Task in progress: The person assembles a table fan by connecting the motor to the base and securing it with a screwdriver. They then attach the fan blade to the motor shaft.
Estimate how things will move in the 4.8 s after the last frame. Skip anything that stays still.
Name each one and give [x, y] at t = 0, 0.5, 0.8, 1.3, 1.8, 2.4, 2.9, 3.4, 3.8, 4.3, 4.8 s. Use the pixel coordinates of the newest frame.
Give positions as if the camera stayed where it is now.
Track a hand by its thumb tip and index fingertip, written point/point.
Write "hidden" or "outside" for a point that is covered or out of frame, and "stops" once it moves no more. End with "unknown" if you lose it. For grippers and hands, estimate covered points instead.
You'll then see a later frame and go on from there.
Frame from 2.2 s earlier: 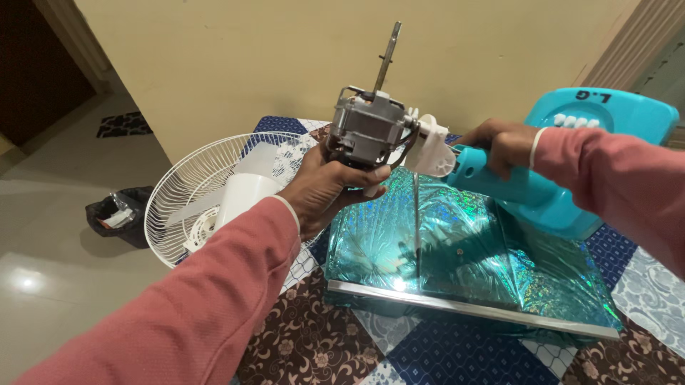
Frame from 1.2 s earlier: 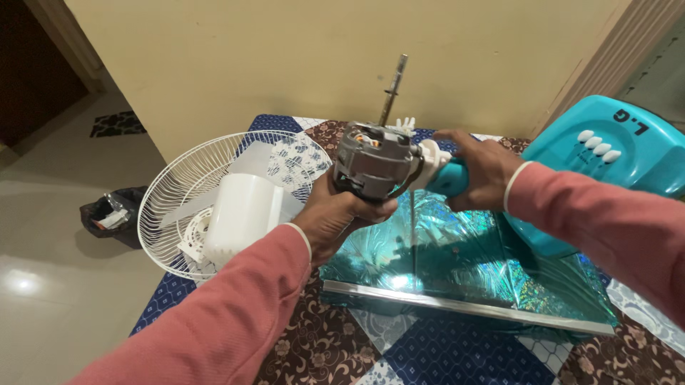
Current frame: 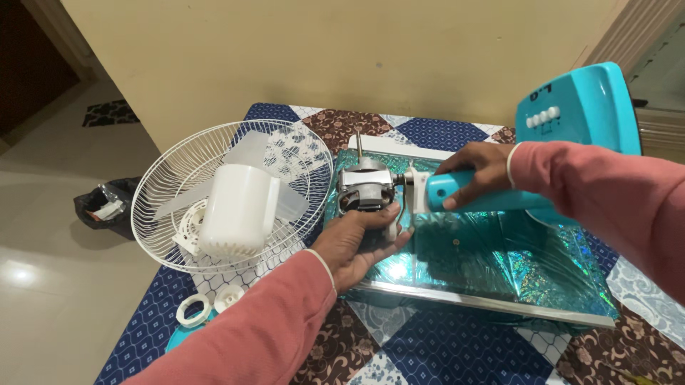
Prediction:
fan motor with white bracket: [367, 189] [365, 189] [363, 191] [369, 199] [372, 197] [374, 190] [377, 187] [380, 161] [382, 156] [352, 157] [356, 162]
teal fan base with neck: [562, 150] [565, 166] [572, 170] [581, 172] [581, 172] [581, 172] [581, 172] [585, 151] [591, 158] [599, 162] [592, 158]
left hand: [395, 209]/[392, 209] [389, 201]/[389, 205] [383, 203]/[382, 206] [386, 207]/[388, 210] [385, 180]/[388, 199] [384, 163]/[389, 184] [391, 167]/[386, 192] [394, 166]/[387, 179] [391, 154]/[392, 165] [356, 156]/[361, 167] [365, 166]/[371, 183]
right hand: [445, 209]/[438, 179] [439, 221]/[435, 179] [425, 220]/[411, 154] [407, 202]/[401, 182] [414, 198]/[403, 181] [412, 218]/[405, 185] [422, 228]/[430, 145] [440, 200]/[447, 152] [442, 215]/[433, 144] [453, 196]/[446, 119] [446, 225]/[432, 154]

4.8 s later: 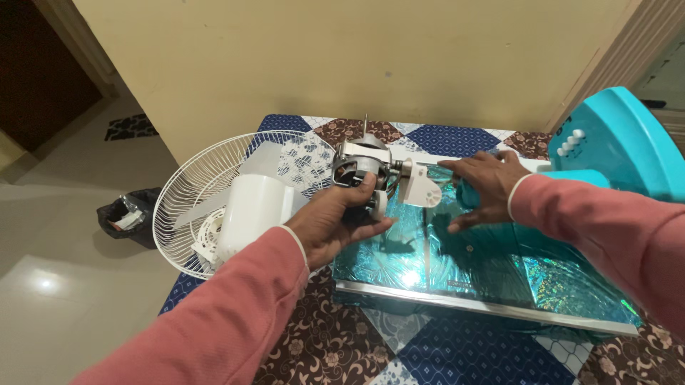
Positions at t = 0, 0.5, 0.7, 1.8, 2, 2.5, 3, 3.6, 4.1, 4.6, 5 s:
fan motor with white bracket: [364, 171] [364, 184] [365, 183] [372, 179] [372, 180] [374, 185] [375, 185] [376, 181] [378, 182] [380, 179] [385, 181]
left hand: [373, 176]/[379, 192] [369, 177]/[381, 185] [368, 178]/[381, 197] [382, 172]/[391, 195] [381, 170]/[392, 198] [380, 174]/[391, 204] [385, 181]/[389, 209] [382, 172]/[388, 203] [385, 178]/[389, 210] [382, 166]/[394, 204] [381, 165]/[398, 201]
right hand: [454, 233]/[439, 163] [409, 219]/[409, 160] [414, 212]/[405, 157] [431, 185]/[412, 146] [420, 212]/[412, 141] [412, 201]/[410, 179] [410, 205]/[417, 179] [408, 199]/[412, 172] [413, 194]/[416, 173] [418, 200]/[415, 173] [423, 193]/[418, 168]

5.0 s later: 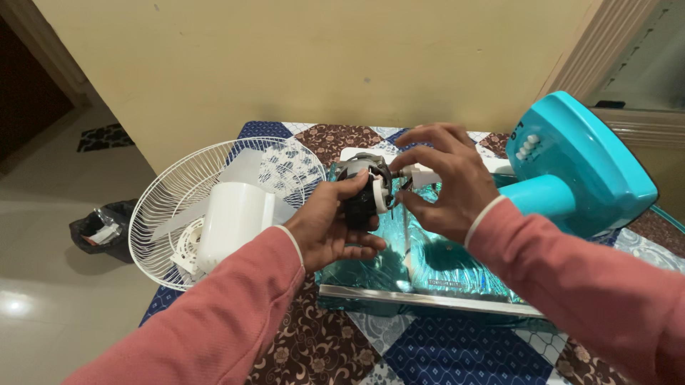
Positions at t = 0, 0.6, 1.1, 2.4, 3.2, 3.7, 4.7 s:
fan motor with white bracket: [365, 186] [358, 203] [363, 217] [366, 218] [367, 223] stops
left hand: [361, 171]/[378, 205] [367, 193]/[374, 222] [371, 214]/[375, 239] [364, 211]/[382, 254] [378, 234]/[386, 261] [376, 243]/[381, 262] [377, 224]/[379, 250]
right hand: [402, 196]/[397, 173] [429, 219]/[427, 204] [468, 242]/[461, 219] [381, 225]/[387, 246] [384, 248]/[378, 256] [394, 247]/[382, 254] [398, 228]/[396, 246]

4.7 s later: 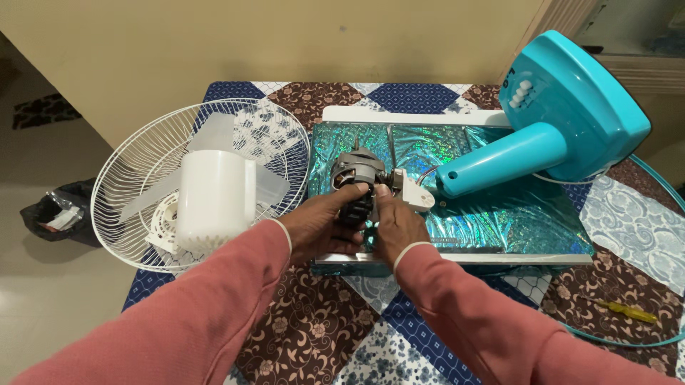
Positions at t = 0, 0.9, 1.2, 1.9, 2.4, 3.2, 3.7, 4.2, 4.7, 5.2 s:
fan motor with white bracket: [358, 184] [355, 177] [351, 180] [363, 137] [367, 127] [363, 137] [364, 136] [358, 137] [361, 133] [365, 122]
left hand: [363, 185]/[367, 212] [367, 173]/[361, 195] [361, 175]/[361, 207] [373, 155]/[383, 178] [375, 136]/[387, 160] [366, 109]/[378, 151] [372, 103]/[372, 145] [371, 113]/[368, 151] [375, 107]/[374, 141] [384, 86]/[377, 125]
right hand: [384, 188]/[383, 207] [386, 220]/[389, 215] [375, 208]/[372, 210] [399, 165]/[392, 176] [410, 140]/[406, 144] [402, 131]/[402, 135] [408, 157]/[409, 159] [403, 136]/[423, 131] [404, 121]/[404, 111] [415, 125]/[401, 102]

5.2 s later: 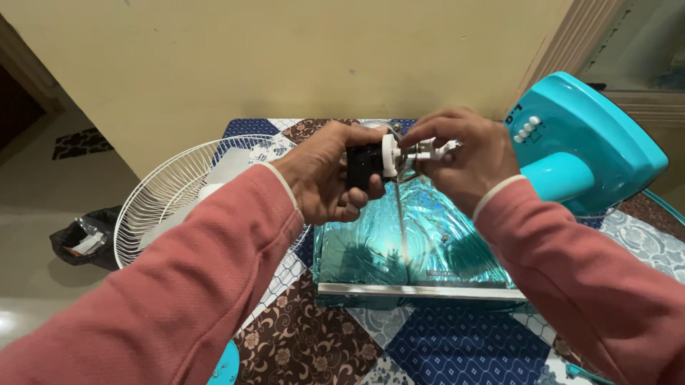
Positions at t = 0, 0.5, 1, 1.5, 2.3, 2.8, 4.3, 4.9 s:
fan motor with white bracket: [371, 158] [369, 157] [371, 148] [364, 147] [365, 149] [370, 138] [367, 131] [359, 125]
left hand: [388, 127]/[382, 161] [382, 124]/[379, 159] [382, 118]/[374, 153] [376, 113]/[369, 154] [383, 116]/[372, 160] [393, 128]/[383, 122] [393, 113]/[381, 111] [379, 100]/[369, 97]
right hand: [418, 161]/[405, 140] [409, 170]/[413, 139] [415, 117]/[434, 92] [405, 144]/[407, 119] [373, 188]/[391, 110] [385, 184]/[383, 150] [409, 123]/[393, 116] [409, 197]/[402, 133]

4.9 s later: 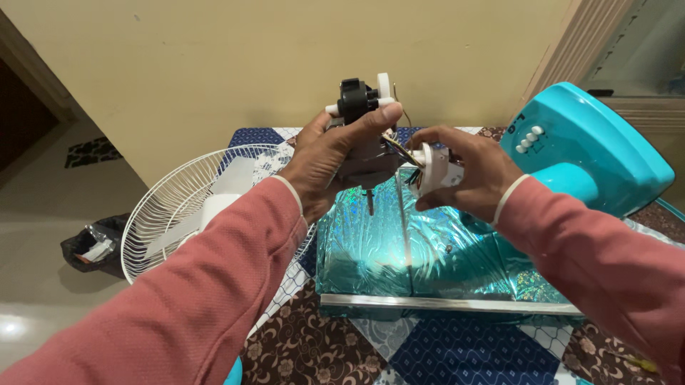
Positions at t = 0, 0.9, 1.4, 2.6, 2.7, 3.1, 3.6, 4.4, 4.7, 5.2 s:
fan motor with white bracket: [367, 139] [367, 146] [371, 151] [469, 185] [477, 193] [481, 200] [493, 201] [435, 167] [422, 159] [429, 155]
left hand: [386, 116]/[377, 112] [390, 142]/[370, 112] [397, 153]/[377, 119] [507, 184]/[483, 162] [516, 190]/[482, 162] [519, 201]/[478, 168] [536, 212]/[493, 168] [457, 188]/[433, 134] [442, 170]/[420, 126] [450, 173]/[435, 116]
right hand: [417, 210]/[410, 147] [435, 153]/[427, 163] [438, 139]/[430, 155] [488, 251]/[489, 249] [501, 257]/[504, 252] [526, 267]/[543, 240] [541, 215]/[527, 208] [475, 169]/[470, 151] [463, 162]/[459, 144] [484, 136]/[474, 133]

